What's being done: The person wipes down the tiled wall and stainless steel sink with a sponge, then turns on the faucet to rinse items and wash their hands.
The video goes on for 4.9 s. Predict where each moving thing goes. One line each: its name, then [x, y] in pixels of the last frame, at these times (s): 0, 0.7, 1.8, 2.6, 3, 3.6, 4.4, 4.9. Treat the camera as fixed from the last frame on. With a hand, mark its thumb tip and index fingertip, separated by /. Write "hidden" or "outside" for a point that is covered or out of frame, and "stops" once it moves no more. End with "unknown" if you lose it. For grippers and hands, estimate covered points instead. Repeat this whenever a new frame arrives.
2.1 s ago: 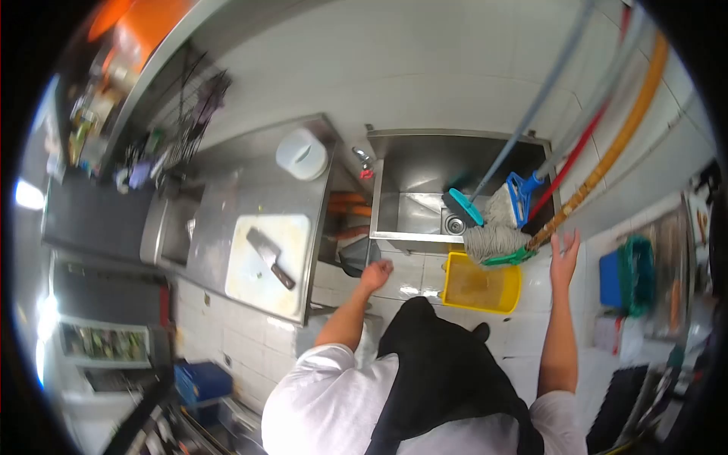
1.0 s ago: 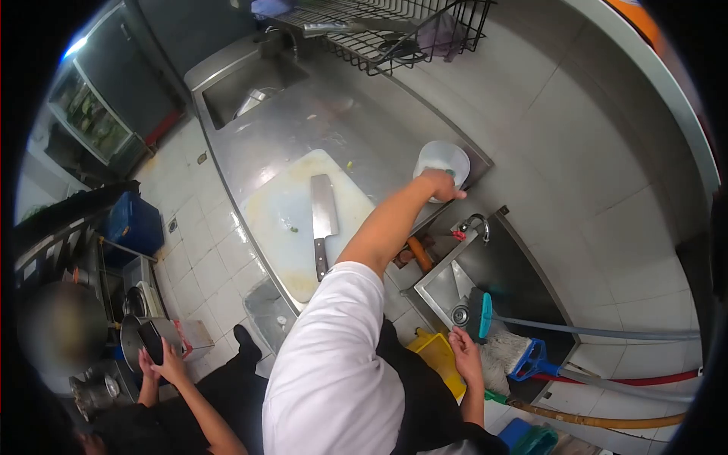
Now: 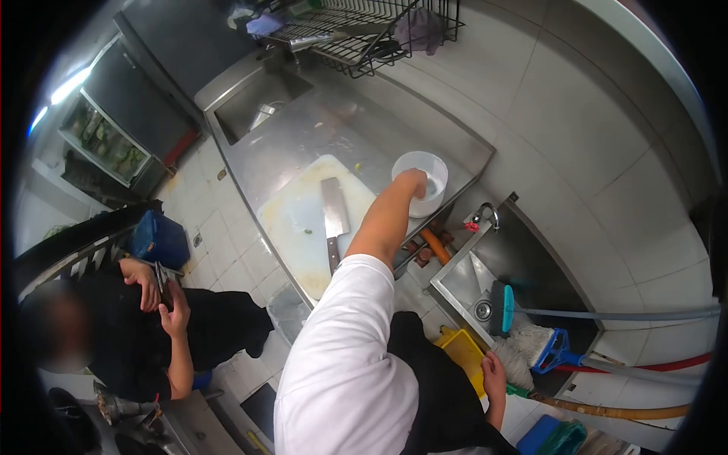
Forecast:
green and pale blue sponge: [425, 188] [429, 180] [662, 240] [625, 287] [554, 271] [562, 279] [592, 324] [586, 313]
left hand: [416, 193]/[415, 187] [423, 174]/[434, 168] [654, 225]/[668, 246] [618, 284]/[626, 302] [553, 268]/[557, 277] [554, 271]/[569, 282] [589, 323]/[595, 323] [582, 309]/[592, 316]
right hand: [484, 356]/[486, 349] [479, 372]/[482, 366] [473, 406]/[475, 404] [374, 409]/[369, 406] [390, 413]/[386, 409] [379, 413]/[375, 409] [393, 414]/[389, 412] [421, 410]/[420, 409]

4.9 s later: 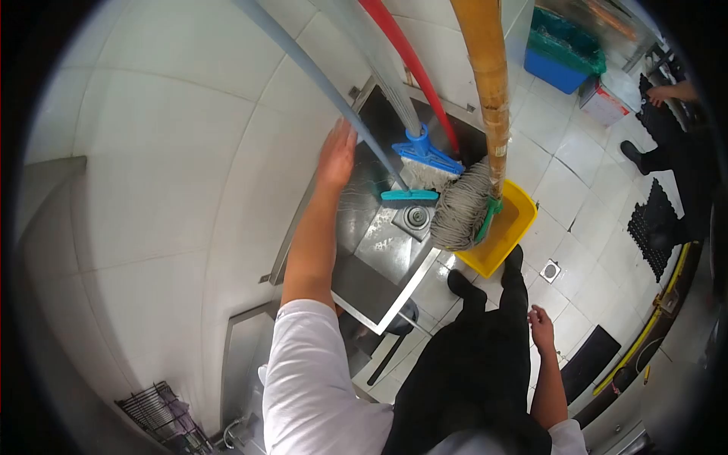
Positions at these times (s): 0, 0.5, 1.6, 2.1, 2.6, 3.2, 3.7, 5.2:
green and pale blue sponge: [350, 133] [370, 104] [323, 180] [303, 213] [273, 285] [297, 279] [304, 276] [329, 293]
left hand: [350, 138]/[353, 116] [369, 109]/[369, 95] [326, 196]/[317, 173] [311, 225]/[294, 207] [278, 279]/[264, 285] [289, 268]/[296, 270] [300, 267]/[301, 263] [337, 301]/[323, 289]
right hand: [532, 310]/[532, 303] [534, 326]/[535, 322] [421, 262]/[413, 256] [441, 271]/[433, 264] [486, 286]/[481, 276] [408, 282]/[400, 276] [394, 264]/[404, 260] [394, 266]/[405, 262]

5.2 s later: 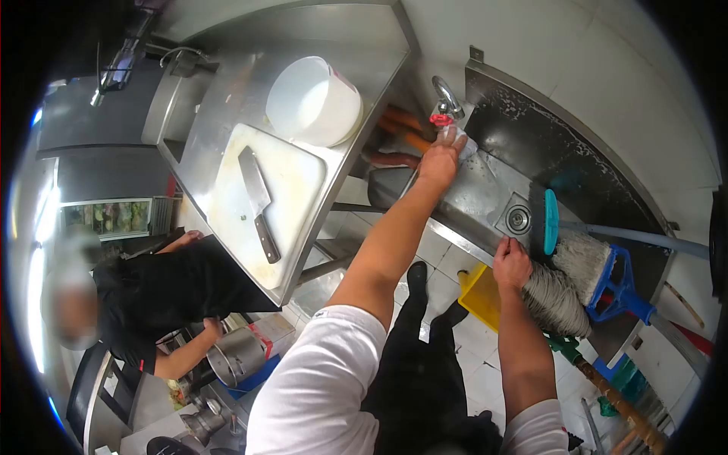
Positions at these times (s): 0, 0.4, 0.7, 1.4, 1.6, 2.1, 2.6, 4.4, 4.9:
green and pale blue sponge: [458, 143] [452, 149] [427, 207] [481, 253] [478, 246] [459, 130] hidden [477, 132] [481, 182]
left hand: [447, 155]/[464, 135] [439, 166]/[458, 146] [418, 225]/[435, 200] [486, 258]/[488, 238] [480, 256]/[483, 240] [456, 161]/[454, 150] [440, 186]/[438, 180] [471, 142]/[475, 147] [439, 205]/[440, 204]
right hand: [505, 236]/[506, 246] [505, 235]/[508, 244] [507, 236]/[509, 240] [540, 261]/[545, 250] [532, 247]/[538, 237] [532, 245]/[537, 242] [534, 247]/[537, 245] [532, 250]/[533, 254] [531, 250]/[533, 255]

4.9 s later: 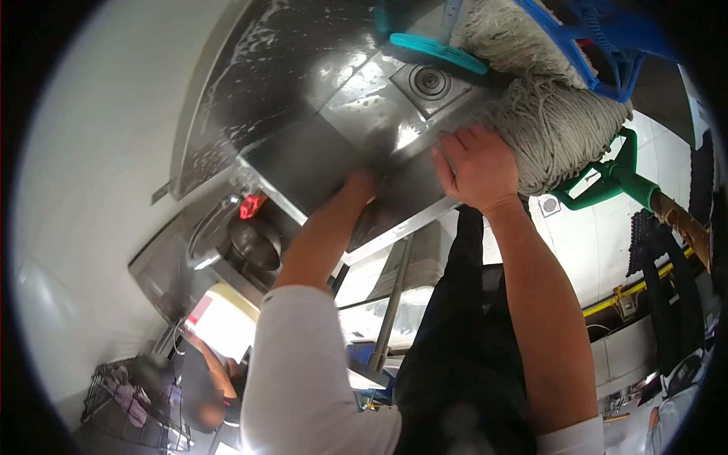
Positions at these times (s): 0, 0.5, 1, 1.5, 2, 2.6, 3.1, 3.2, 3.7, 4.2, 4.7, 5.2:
green and pale blue sponge: [344, 146] [409, 159] [390, 182] [404, 181] [305, 270] [200, 375] [202, 360] [193, 388] [200, 171] [194, 186] [172, 198] [192, 119]
left hand: [369, 189]/[368, 184] [420, 157]/[423, 153] [403, 174]/[406, 170] [402, 181]/[407, 162] [457, 191]/[452, 178] [204, 379]/[185, 375] [201, 364]/[189, 352] [193, 391]/[179, 382] [179, 161]/[208, 169] [172, 183]/[198, 181] [177, 177]/[165, 205] [247, 88]/[163, 105]
right hand: [440, 149]/[452, 145] [434, 149]/[432, 114] [430, 154]/[431, 110] [425, 158]/[428, 104] [421, 165]/[428, 105] [425, 151]/[421, 107] [420, 155]/[418, 111] [420, 156]/[418, 112] [424, 155]/[422, 113] [419, 154]/[417, 115] [417, 156]/[417, 117] [414, 164]/[412, 123]

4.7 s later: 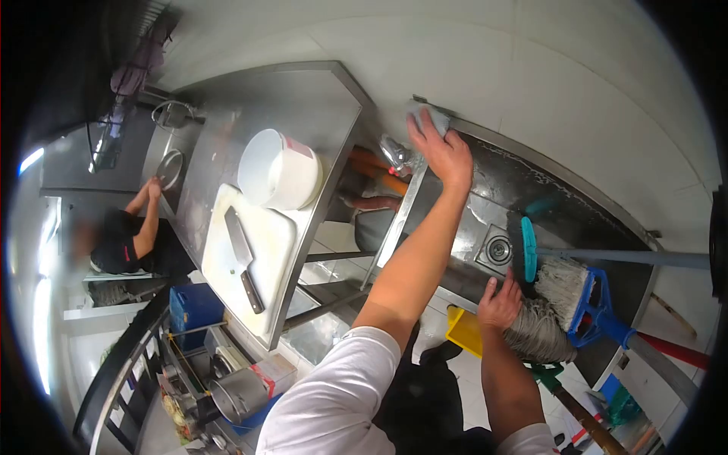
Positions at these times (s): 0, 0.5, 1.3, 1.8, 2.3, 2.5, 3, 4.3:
green and pale blue sponge: [429, 119] [517, 163] [457, 255] [441, 271] [499, 239] [520, 210] [581, 211] [601, 230]
left hand: [451, 127]/[419, 110] [535, 196]/[535, 156] [442, 253]/[440, 240] [432, 265]/[427, 255] [405, 254]/[392, 231] [401, 248]/[390, 231] [401, 250]/[389, 232] [402, 245]/[390, 238]
right hand: [493, 276]/[511, 266] [491, 277]/[508, 265] [496, 276]/[503, 272] [459, 270]/[467, 257] [499, 236]/[497, 231] [522, 201]/[513, 198] [569, 210]/[573, 199] [584, 178]/[579, 184]

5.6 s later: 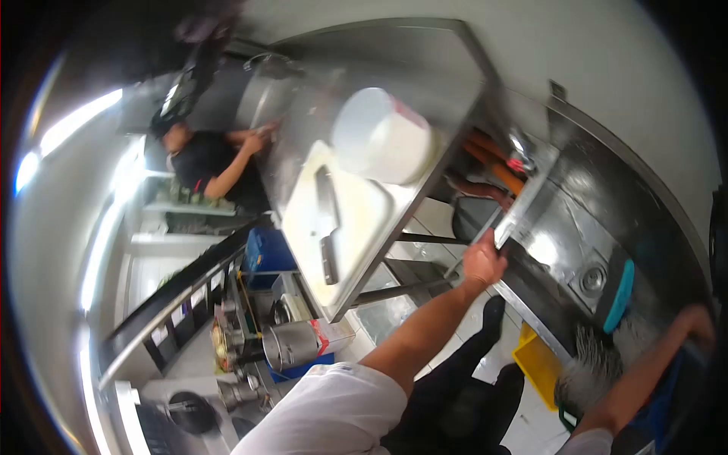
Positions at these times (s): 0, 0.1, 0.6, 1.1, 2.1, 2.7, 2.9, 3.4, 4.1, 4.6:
green and pale blue sponge: hidden hidden hidden [649, 277] [660, 299] [669, 287] [655, 273] [602, 217] [611, 232] [573, 193]
right hand: [691, 286]/[686, 266] [684, 288]/[683, 264] [673, 307]/[673, 285] [660, 279]/[662, 264] [675, 291]/[677, 274] [676, 281]/[680, 262] [672, 273]/[676, 251] [626, 220]/[625, 203] [626, 223]/[631, 211] [588, 183]/[587, 170]

